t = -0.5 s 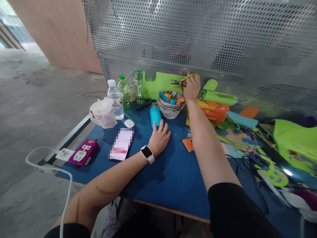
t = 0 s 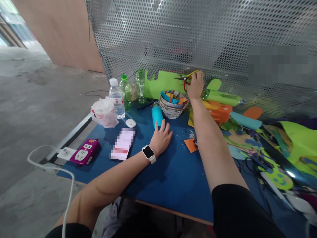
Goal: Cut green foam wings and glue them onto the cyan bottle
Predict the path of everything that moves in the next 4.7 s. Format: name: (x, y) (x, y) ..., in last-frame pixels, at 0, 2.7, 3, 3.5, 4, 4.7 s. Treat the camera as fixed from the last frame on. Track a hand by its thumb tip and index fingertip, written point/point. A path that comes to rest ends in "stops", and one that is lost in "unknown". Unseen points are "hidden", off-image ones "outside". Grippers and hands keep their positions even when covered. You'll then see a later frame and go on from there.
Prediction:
red and yellow handled scissors: (187, 79) (214, 135) (202, 141) (198, 142) (178, 148) (179, 146)
large green foam sheet: (167, 82) (169, 87) (178, 81) (174, 85) (142, 80) (155, 79)
left hand: (170, 136)/(170, 132) (175, 125)/(180, 120) (165, 123)/(167, 122) (174, 130)/(170, 142) (158, 119)/(162, 136) (166, 124)/(166, 139)
right hand: (189, 81)/(188, 75) (199, 122)/(205, 129) (185, 135)/(195, 138) (180, 137)/(189, 138) (169, 147)/(172, 149) (173, 144)/(171, 148)

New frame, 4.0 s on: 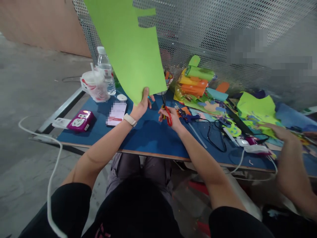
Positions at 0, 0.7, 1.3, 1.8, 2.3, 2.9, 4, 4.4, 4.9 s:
large green foam sheet: (131, 50) (144, 49) (143, 49) (147, 50) (145, 51) (147, 52) (154, 50) (154, 50) (159, 50)
left hand: (148, 85)/(152, 103) (156, 87)/(156, 104) (155, 87)/(156, 105) (154, 89)/(155, 103) (155, 89)/(155, 104) (155, 89)/(155, 105) (159, 92)/(157, 107) (159, 92)/(157, 108) (161, 95)/(157, 108)
right hand: (159, 108)/(161, 113) (161, 105)/(160, 113) (161, 104)/(160, 113) (160, 104)/(159, 113) (161, 104)/(159, 113) (160, 103)/(162, 114) (162, 102)/(165, 113) (164, 101)/(165, 113) (166, 99)/(165, 112)

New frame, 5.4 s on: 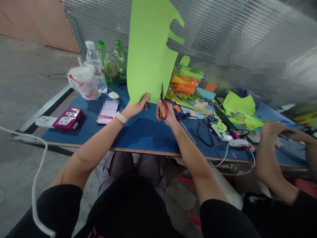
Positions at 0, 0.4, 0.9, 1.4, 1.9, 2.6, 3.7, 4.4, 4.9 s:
large green foam sheet: (152, 48) (156, 51) (158, 56) (159, 60) (165, 65) (164, 72) (166, 79) (167, 81) (164, 80)
right hand: (158, 97)/(158, 109) (159, 95)/(158, 109) (155, 97)/(157, 110) (152, 101)/(157, 112) (152, 102)/(157, 114) (151, 101)/(157, 113) (153, 99)/(156, 113) (156, 101)/(152, 113) (152, 104)/(155, 114)

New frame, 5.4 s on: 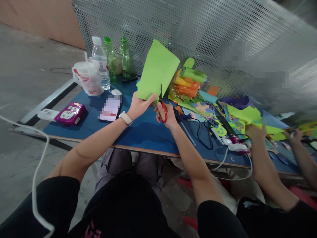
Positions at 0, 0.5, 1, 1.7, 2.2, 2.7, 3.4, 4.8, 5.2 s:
large green foam sheet: (158, 71) (158, 74) (161, 76) (162, 83) (162, 87) (163, 91) (165, 93) (169, 100) (171, 104)
left hand: (158, 92)/(152, 99) (157, 92)/(152, 98) (157, 89)/(151, 98) (156, 88)/(151, 94) (156, 88)/(149, 96) (154, 88)/(148, 98) (153, 90)/(145, 100) (157, 95)/(147, 103) (158, 96)/(151, 103)

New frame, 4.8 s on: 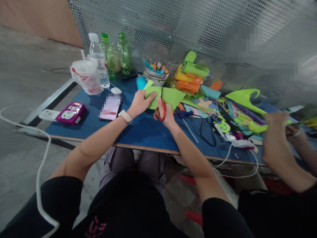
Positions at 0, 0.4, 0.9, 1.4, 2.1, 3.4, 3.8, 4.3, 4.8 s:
red and yellow handled scissors: (162, 105) (162, 106) (173, 96) (178, 88) (144, 52) hidden hidden hidden hidden
large green foam sheet: (170, 97) (172, 101) (165, 99) (162, 82) (159, 47) (138, 72) stops
small green foam wing: hidden (154, 98) (153, 100) (160, 108) (170, 118) (165, 108) (158, 103) (156, 108) (156, 110)
left hand: (158, 92)/(147, 101) (159, 93)/(152, 100) (155, 99)/(154, 102) (152, 89)/(156, 85) (165, 119)/(170, 115) (164, 110)/(165, 111) (159, 100)/(155, 106) (157, 99)/(154, 105) (145, 99)/(147, 90)
right hand: (156, 96)/(159, 110) (154, 96)/(159, 110) (162, 97)/(171, 100) (166, 84)/(176, 85) (149, 59)/(146, 56) (160, 59)/(164, 62) (159, 99)/(162, 102) (159, 100)/(160, 102) (156, 103)/(157, 102)

